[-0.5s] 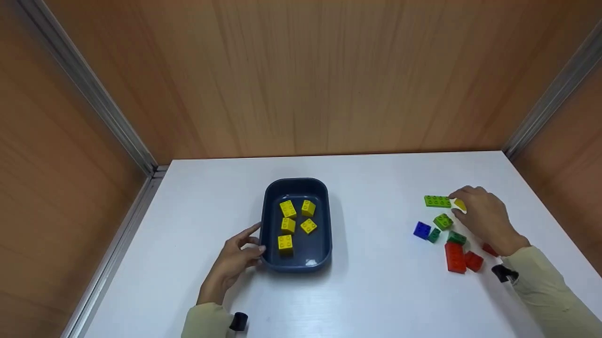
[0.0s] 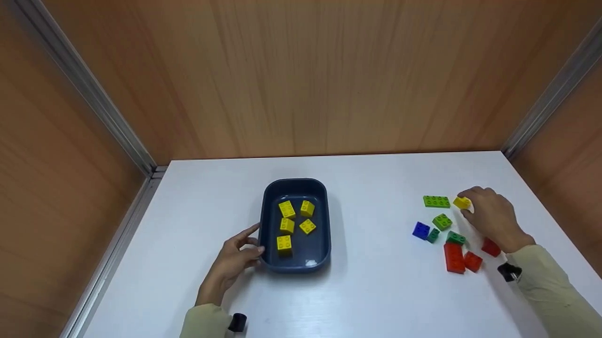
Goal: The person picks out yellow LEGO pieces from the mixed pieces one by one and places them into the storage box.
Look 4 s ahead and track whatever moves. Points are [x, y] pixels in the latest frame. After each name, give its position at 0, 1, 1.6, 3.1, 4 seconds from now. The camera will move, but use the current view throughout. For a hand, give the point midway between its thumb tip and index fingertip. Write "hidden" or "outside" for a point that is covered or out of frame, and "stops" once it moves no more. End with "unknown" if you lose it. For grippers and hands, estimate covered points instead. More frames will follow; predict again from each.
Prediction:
yellow square LEGO brick: [462, 203] [462, 203] [462, 203] [461, 202] [460, 191]
right hand: [456, 207] [461, 203] [462, 201] [459, 203] [456, 192]

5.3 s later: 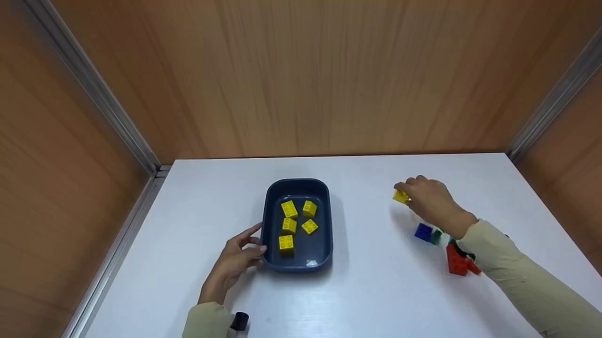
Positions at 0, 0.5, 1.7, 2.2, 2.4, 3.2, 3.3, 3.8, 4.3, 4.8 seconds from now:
yellow square LEGO brick: [401, 196] [382, 202] [348, 210] [329, 215] [325, 216] [307, 228] [305, 228] [297, 231] [298, 238] hidden
right hand: [397, 198] [379, 204] [344, 210] [326, 214] [320, 216] [299, 225] [298, 226] [295, 230] [294, 234] [297, 237]

